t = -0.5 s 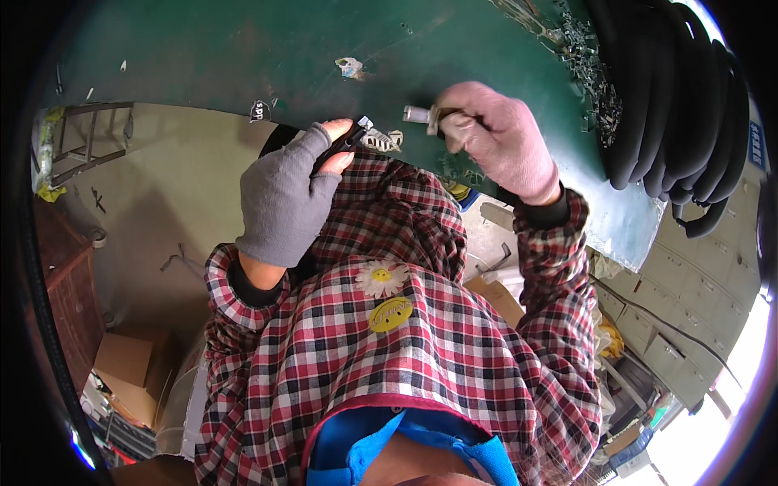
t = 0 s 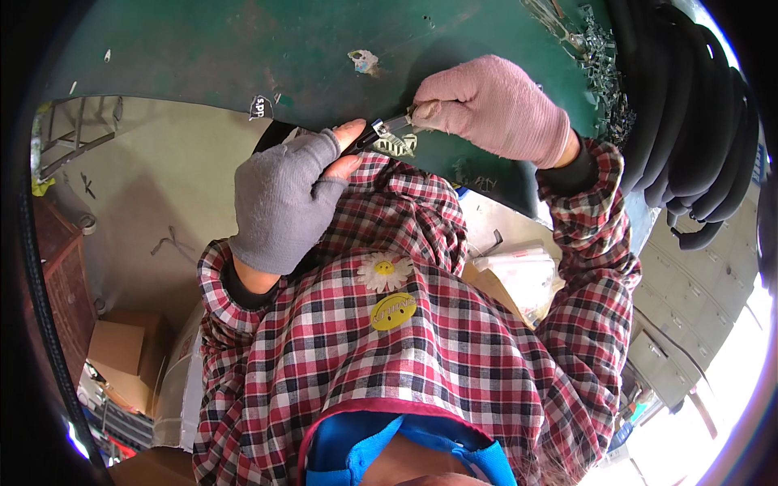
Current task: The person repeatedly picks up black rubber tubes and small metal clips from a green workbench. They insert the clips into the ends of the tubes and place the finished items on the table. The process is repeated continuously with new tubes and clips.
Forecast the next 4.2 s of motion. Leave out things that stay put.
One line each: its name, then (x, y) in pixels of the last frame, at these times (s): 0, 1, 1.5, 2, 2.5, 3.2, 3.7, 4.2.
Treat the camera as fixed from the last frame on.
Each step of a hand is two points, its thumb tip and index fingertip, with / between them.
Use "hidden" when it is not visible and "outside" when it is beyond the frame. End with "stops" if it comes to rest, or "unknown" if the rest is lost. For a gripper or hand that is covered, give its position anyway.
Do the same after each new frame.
black foam-covered bent tube: (353, 143) (353, 143) (204, 228) (250, 238) (269, 216) (273, 210) (292, 177) (325, 182)
thin flat metal tool with white label: (411, 117) (391, 111) (511, 55) (520, 55) stops
small metal clip: hidden hidden hidden hidden hidden hidden (573, 119) (388, 143)
left hand: (357, 160)/(359, 120) (354, 152)/(360, 116) (168, 228)/(143, 175) (92, 259)/(80, 235) (194, 98)/(217, 28) (272, 145)/(266, 131) (327, 166)/(319, 157) (360, 171)/(360, 139)
right hand: (418, 121)/(415, 110) (392, 120)/(400, 112) (490, 49)/(500, 31) (325, 172)/(296, 131) (273, 260)/(256, 180) (369, 226)/(359, 200) (577, 124)/(577, 127) (391, 156)/(395, 155)

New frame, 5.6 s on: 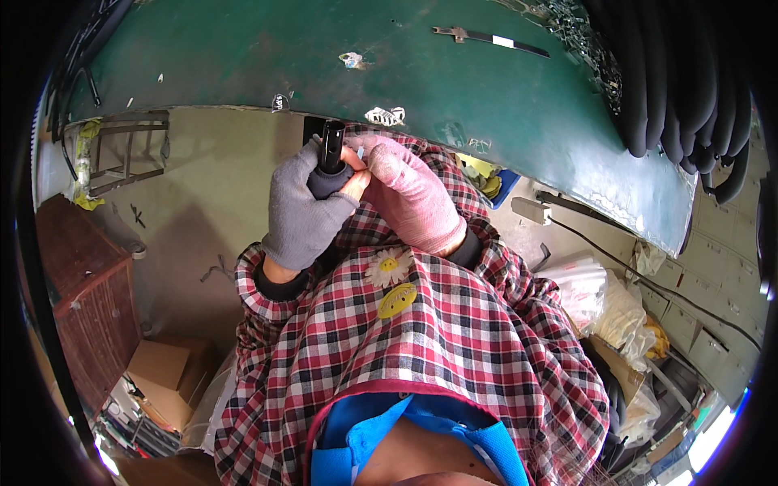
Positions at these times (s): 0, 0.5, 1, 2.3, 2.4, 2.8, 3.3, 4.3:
black foam-covered bent tube: (325, 181) (351, 178) (364, 172) (340, 151) (342, 153) (353, 158) (356, 165) (359, 171)
thin flat metal tool with white label: (492, 39) (492, 39) (492, 39) (430, 99) (419, 107) (411, 95) (398, 117) (379, 138)
small metal clip: (361, 152) (396, 105) (378, 130) (361, 127) (363, 128) (370, 134) (375, 142) hidden
left hand: (365, 181)/(356, 166) (386, 168)/(378, 152) (391, 158)/(376, 152) (354, 152)/(343, 145) (358, 154)/(345, 144) (362, 158)/(352, 142) (364, 167)/(356, 148) (371, 169)/(363, 151)
right hand: (379, 154)/(347, 140) (424, 101)/(383, 92) (396, 106)/(374, 111) (432, 110)/(428, 92) (411, 115)/(409, 101) (403, 122)/(403, 105) (401, 129)/(410, 115) (390, 139)/(411, 129)

